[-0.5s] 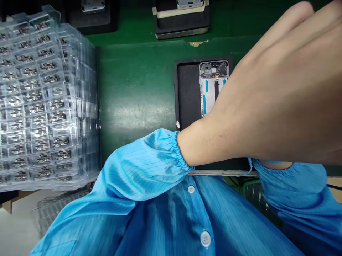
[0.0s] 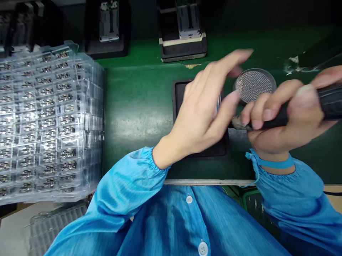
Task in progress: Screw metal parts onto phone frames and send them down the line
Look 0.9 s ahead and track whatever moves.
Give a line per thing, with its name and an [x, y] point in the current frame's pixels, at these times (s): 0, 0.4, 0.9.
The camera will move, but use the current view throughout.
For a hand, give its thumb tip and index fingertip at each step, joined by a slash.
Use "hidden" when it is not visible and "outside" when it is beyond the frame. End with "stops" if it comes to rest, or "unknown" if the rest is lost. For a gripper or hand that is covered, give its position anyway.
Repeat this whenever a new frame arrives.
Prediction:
black electric screwdriver: [305, 110] [327, 99] outside
left hand: [232, 91]/[235, 76] [204, 129]/[209, 114] [207, 159]/[206, 134]
right hand: [297, 83]/[296, 81] [307, 80]/[333, 84] [287, 96]/[290, 102]

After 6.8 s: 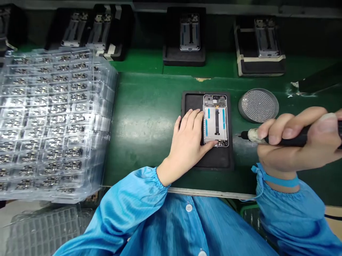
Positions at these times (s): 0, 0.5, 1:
black tray with phone frame: [207, 130] [199, 134] [148, 60]
left hand: [211, 140]/[205, 114] [175, 127]/[173, 124] [120, 42]/[119, 44]

